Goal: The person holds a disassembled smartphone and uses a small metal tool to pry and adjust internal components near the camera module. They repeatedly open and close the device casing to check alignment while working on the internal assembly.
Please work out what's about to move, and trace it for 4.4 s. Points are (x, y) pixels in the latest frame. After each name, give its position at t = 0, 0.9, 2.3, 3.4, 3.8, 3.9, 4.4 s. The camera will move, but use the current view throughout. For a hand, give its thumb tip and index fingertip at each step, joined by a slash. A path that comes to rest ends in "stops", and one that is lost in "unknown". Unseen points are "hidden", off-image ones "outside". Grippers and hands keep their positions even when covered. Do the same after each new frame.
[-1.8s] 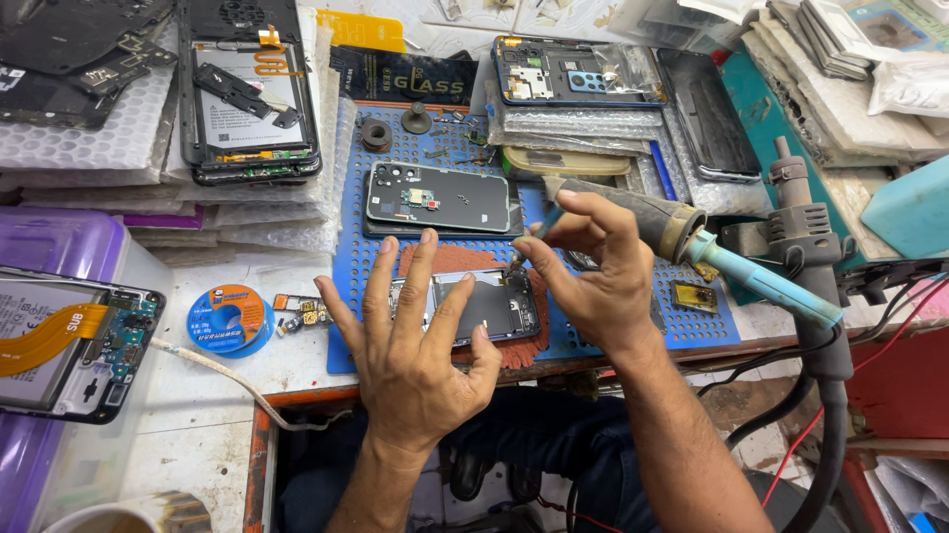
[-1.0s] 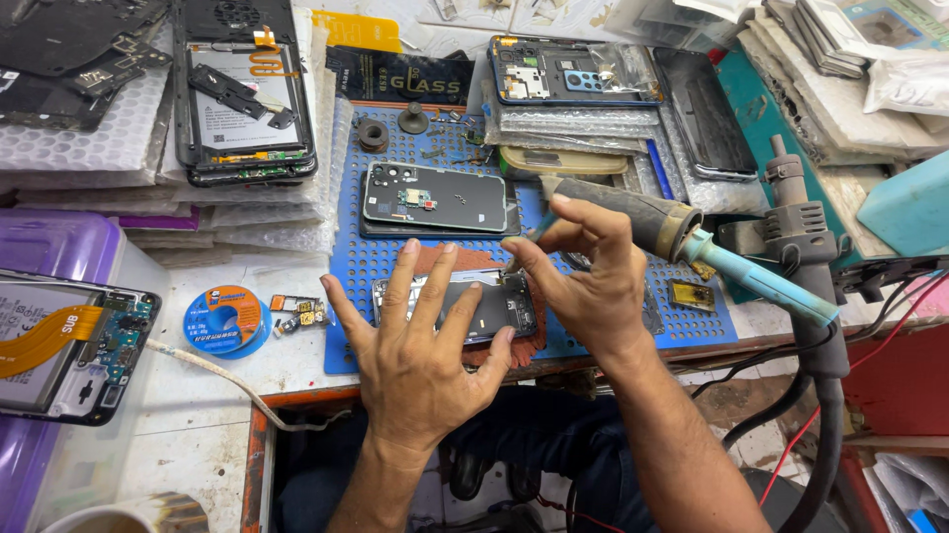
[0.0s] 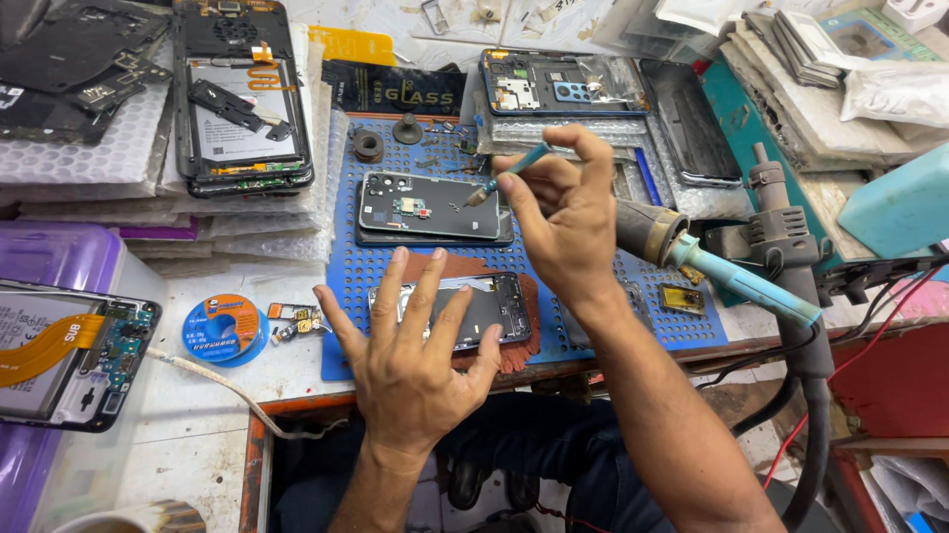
small blue precision screwdriver: (506, 175) (518, 213) (530, 278) (551, 239) (541, 240) stops
left hand: (493, 328)/(466, 296) (461, 302)/(434, 271) (471, 313)/(455, 317) (482, 318)/(472, 306) stops
right hand: (510, 181)/(553, 134) (520, 211)/(565, 165) (530, 289)/(586, 242) (548, 248)/(584, 196) (539, 251)/(569, 201) (534, 251)/(568, 203) (530, 241)/(566, 195)

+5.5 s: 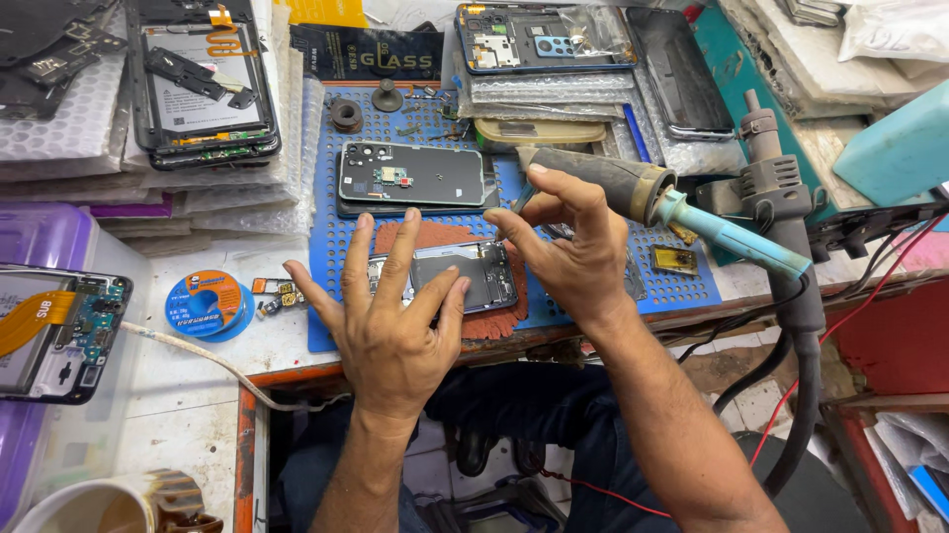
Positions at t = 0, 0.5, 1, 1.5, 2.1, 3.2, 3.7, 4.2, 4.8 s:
small blue precision screwdriver: (519, 204) (517, 200) (546, 256) (522, 276) (548, 247) (543, 229) (535, 229) (541, 245) (544, 275)
left hand: (464, 284)/(455, 280) (478, 286)/(463, 285) (485, 290)/(465, 298) (488, 294)/(472, 285) (507, 313)/(452, 227) (503, 314)/(453, 235) (504, 314)/(452, 234) (493, 304)/(487, 299) (489, 302)/(480, 309)
right hand: (498, 217)/(531, 164) (507, 224)/(541, 172) (529, 273)/(599, 219) (515, 287)/(575, 249) (556, 266)/(567, 211) (522, 248)/(561, 186) (517, 248)/(549, 188) (533, 250)/(580, 185) (525, 283)/(583, 238)

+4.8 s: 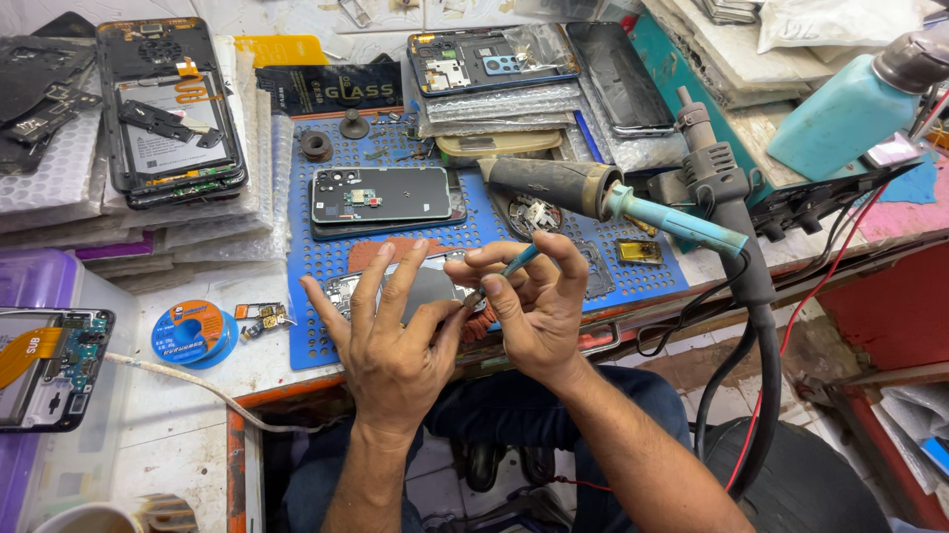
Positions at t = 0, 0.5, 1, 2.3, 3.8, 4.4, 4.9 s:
small blue precision screwdriver: (504, 272) hidden hidden (479, 248) (476, 250) (415, 159) (445, 192)
left hand: (461, 306)/(453, 313) (450, 319)/(438, 316) (474, 326)/(456, 283) (473, 321)/(444, 277) (475, 318)/(391, 253) (424, 294)/(355, 267) (424, 288)/(379, 264)
right hand: (490, 283)/(533, 234) (474, 316)/(495, 280) (482, 320)/(502, 286) (477, 267)/(491, 215) (477, 271)/(491, 216) (416, 163)/(432, 115) (450, 202)/(484, 148)

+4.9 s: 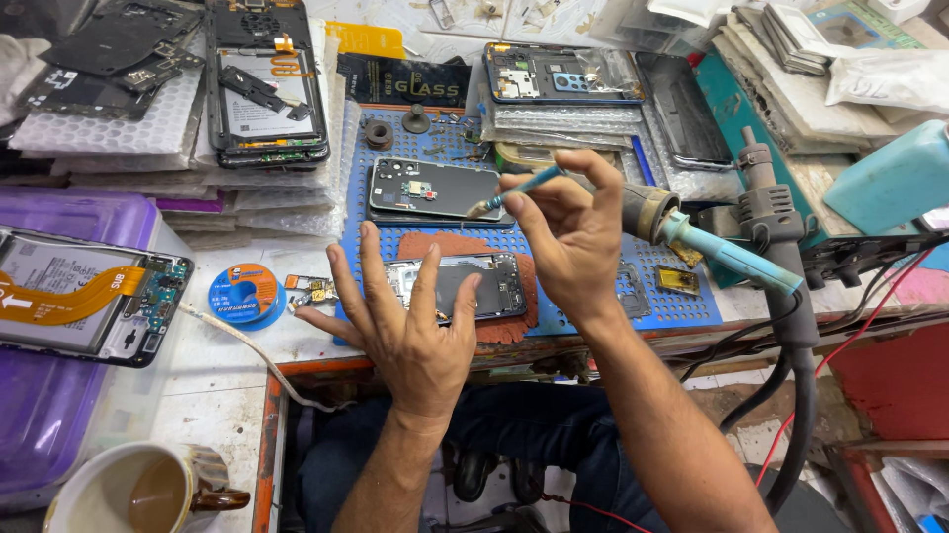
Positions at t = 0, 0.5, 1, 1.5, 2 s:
small blue precision screwdriver: (515, 191) (522, 265) (524, 275) (522, 278) (517, 275)
left hand: (475, 281)/(438, 252) (472, 282)/(460, 279) (478, 289)/(461, 293) stops
right hand: (516, 201)/(560, 154) (523, 278)/(577, 242) (527, 288)/(578, 253) (524, 293)/(577, 265) (517, 292)/(564, 260)

